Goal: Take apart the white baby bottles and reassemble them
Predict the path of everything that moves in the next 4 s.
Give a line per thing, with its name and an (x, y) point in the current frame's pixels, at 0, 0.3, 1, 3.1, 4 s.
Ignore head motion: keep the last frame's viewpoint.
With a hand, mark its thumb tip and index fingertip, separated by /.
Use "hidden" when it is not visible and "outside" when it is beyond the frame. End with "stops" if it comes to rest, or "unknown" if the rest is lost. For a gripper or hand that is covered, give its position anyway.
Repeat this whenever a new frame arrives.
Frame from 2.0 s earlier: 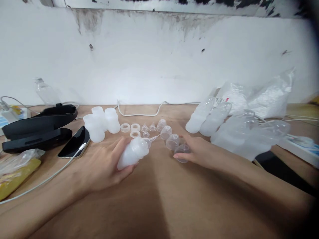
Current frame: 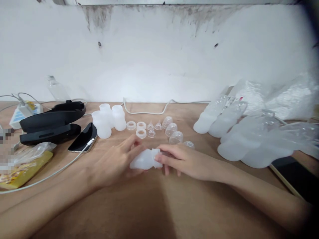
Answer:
translucent screw ring: (157, 158) (154, 157) (154, 160) (135, 150) (131, 132)
clear bottle nipple: hidden (162, 153) (159, 157) (164, 131) (161, 133)
right hand: (157, 158)/(153, 158) (162, 158)/(149, 159) (167, 159)/(148, 158) (165, 133)/(164, 130) (173, 117)/(175, 110)

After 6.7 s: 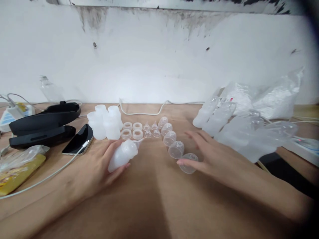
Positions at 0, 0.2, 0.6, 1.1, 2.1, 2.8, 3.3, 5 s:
white bottle body: (120, 157) (134, 161) (138, 160) (131, 162) (92, 136) stops
translucent screw ring: (131, 149) (147, 157) (152, 156) (148, 157) (150, 166) (146, 159) (138, 144) hidden
clear bottle nipple: (139, 143) (156, 155) (159, 155) (156, 154) (151, 162) (156, 146) (149, 143) hidden
white bottle body: (229, 140) (229, 140) (229, 140) (229, 140) (229, 140) (229, 140) (229, 140) (163, 156)
clear bottle cap: (253, 121) (253, 121) (253, 121) (253, 121) (253, 121) (253, 121) (253, 121) (205, 141)
left hand: (126, 163)/(126, 144) (136, 164)/(140, 146) (143, 173)/(142, 154) (139, 175)/(145, 153) (96, 140)/(79, 120) (145, 162)/(144, 157) (138, 147)/(138, 138) (177, 175)/(175, 131)
right hand: (177, 159)/(180, 137) (160, 157)/(160, 139) (155, 168)/(146, 151) (157, 158)/(146, 161) (154, 166)/(148, 166) (158, 147)/(154, 148) (151, 141)/(150, 139) (184, 145)/(176, 132)

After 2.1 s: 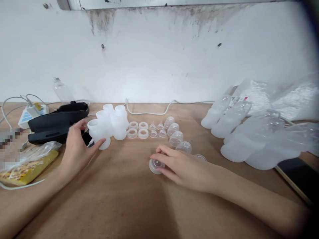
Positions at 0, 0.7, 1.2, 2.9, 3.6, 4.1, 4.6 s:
translucent screw ring: (156, 166) (152, 159) (144, 144) hidden (144, 141) stops
clear bottle nipple: (158, 162) (162, 146) (155, 142) hidden (156, 140) stops
white bottle body: (237, 147) (237, 147) (237, 147) (174, 158) (162, 176) (152, 167) (118, 156)
clear bottle cap: (272, 124) (272, 124) (272, 124) (215, 142) (201, 173) (178, 159) (199, 121)
translucent screw ring: hidden hidden hidden (196, 148) (182, 173) (165, 161) (132, 148)
clear bottle nipple: hidden hidden hidden (206, 144) (194, 172) (175, 158) (140, 143)
left hand: (103, 138)/(89, 119) (151, 162)/(150, 157) (144, 147)/(144, 138) (184, 176)/(183, 131) (162, 187)/(178, 155) (152, 176)/(163, 152) (125, 163)/(128, 138)
right hand: (160, 166)/(154, 166) (164, 147)/(160, 148) (158, 141)/(155, 139) (192, 146)/(184, 133) (187, 175)/(185, 175) (158, 172)/(159, 166) (195, 128)/(190, 116)

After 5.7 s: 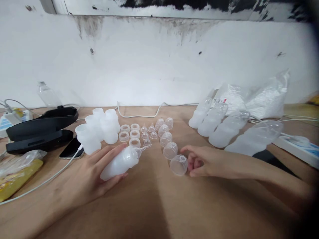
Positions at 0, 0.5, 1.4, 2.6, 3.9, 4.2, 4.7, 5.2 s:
white bottle body: (116, 167) (118, 168) (140, 144) hidden (103, 140) stops
translucent screw ring: (131, 157) (134, 159) (153, 143) (159, 141) (145, 170) (143, 170) (135, 163) (124, 144)
clear bottle nipple: (141, 151) (142, 154) (160, 141) hidden (147, 167) (146, 168) (151, 137) (156, 142)
left hand: (123, 170)/(127, 144) (125, 173)/(130, 148) (142, 151)/(144, 137) unknown
right hand: (192, 168)/(181, 153) (170, 129)/(169, 121) (147, 153)/(145, 146) (160, 149)/(147, 155) (151, 170)/(150, 170) (148, 168)/(147, 168) (155, 139)/(150, 137) (157, 142)/(158, 142)

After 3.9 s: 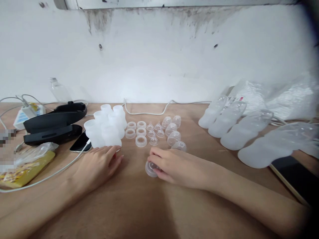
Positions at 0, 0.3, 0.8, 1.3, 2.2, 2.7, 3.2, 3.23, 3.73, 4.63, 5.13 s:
translucent screw ring: (151, 169) (150, 169) (141, 161) (130, 141) hidden hidden hidden hidden (130, 141) stops
clear bottle nipple: (154, 165) (153, 166) (160, 135) (164, 141) stops
white bottle body: (260, 151) (260, 151) (260, 151) (260, 151) (260, 151) (215, 149) (166, 146) (164, 146) (138, 164) (133, 161) (142, 160)
clear bottle cap: (302, 132) (302, 132) (302, 132) (302, 132) hidden hidden (209, 137) (203, 138) (216, 147) (181, 127) (181, 127)
translucent screw ring: (288, 137) (288, 137) (288, 137) (288, 137) hidden hidden (194, 139) (190, 140) (165, 156) (155, 153) (164, 155)
clear bottle nipple: hidden hidden hidden hidden hidden hidden hidden hidden (178, 153) (165, 150) (175, 153)
left hand: (120, 156)/(119, 151) (146, 173)/(144, 155) (137, 162)/(141, 155) (127, 147)/(130, 145) (139, 149)/(145, 142) (143, 152)/(149, 146) (164, 163)/(162, 131) (160, 161)/(161, 133) (135, 174)/(141, 150) (131, 169)/(136, 147) (139, 169)/(143, 148)
right hand: (158, 169)/(157, 169) (155, 166)/(154, 167) (163, 138)/(158, 135) (164, 141)/(165, 141) (214, 105)/(231, 95) unknown

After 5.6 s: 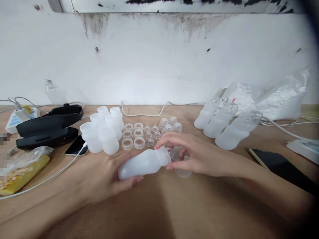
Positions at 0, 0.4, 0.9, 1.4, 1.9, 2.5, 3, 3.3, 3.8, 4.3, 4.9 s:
white bottle body: (139, 165) (98, 166) (87, 150) (87, 148) stops
translucent screw ring: (162, 157) (169, 144) (160, 158) (160, 158) (159, 160) (156, 159) (152, 171) (150, 172) (144, 162) (142, 155) (142, 153)
clear bottle nipple: (173, 154) (177, 145) hidden hidden hidden (163, 156) (152, 169) (152, 170) (159, 145) (154, 152) (152, 150)
left hand: (138, 173)/(142, 152) (95, 171)/(103, 154) (90, 155)/(82, 151) unknown
right hand: (169, 163)/(157, 155) (178, 147)/(164, 146) (168, 161)/(153, 156) (166, 163)/(152, 156) (166, 164)/(152, 157) (162, 166)/(152, 153) (156, 175)/(149, 170) (154, 171)/(151, 170) (160, 145)/(155, 147) (157, 153)/(156, 153) (154, 151)/(155, 150)

